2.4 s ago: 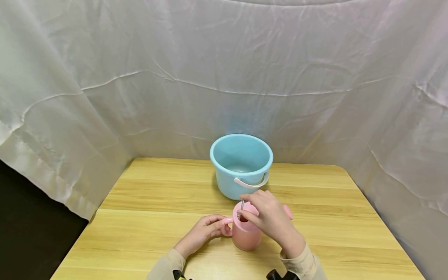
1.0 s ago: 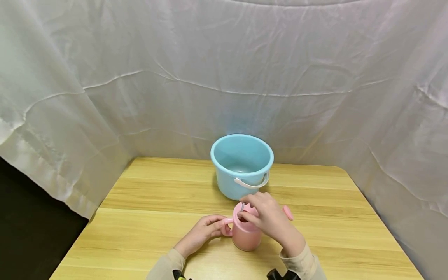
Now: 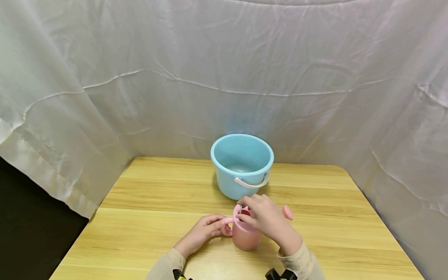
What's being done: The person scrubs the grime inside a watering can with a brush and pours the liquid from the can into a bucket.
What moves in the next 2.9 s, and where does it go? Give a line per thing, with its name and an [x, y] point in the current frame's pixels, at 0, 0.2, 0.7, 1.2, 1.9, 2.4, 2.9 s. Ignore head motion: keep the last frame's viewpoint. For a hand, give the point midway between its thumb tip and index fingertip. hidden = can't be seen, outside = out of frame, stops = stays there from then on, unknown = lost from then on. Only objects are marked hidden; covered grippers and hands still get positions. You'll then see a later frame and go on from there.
right hand: [239, 213] [239, 213] [241, 209] [244, 208] [240, 211] [243, 206] [247, 202]

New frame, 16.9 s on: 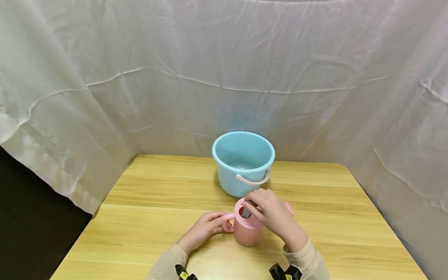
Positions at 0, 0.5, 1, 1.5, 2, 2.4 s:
right hand: [245, 205] [246, 204] [243, 206] [249, 206] [254, 209] [250, 213]

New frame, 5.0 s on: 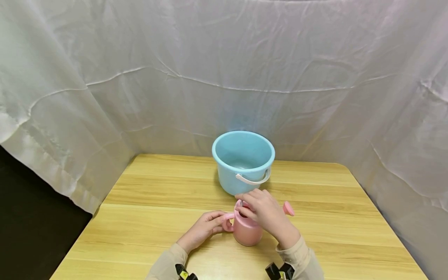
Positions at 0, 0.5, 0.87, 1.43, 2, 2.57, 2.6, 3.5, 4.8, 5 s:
small gray scrub brush: [242, 205] [243, 205] [245, 203] [245, 204] [244, 204] [246, 207] [246, 207] [247, 206] [252, 208] [253, 208]
right hand: [238, 205] [240, 205] [243, 200] [244, 199] [243, 204] [246, 202] [246, 202] [248, 197] [251, 208] [253, 209]

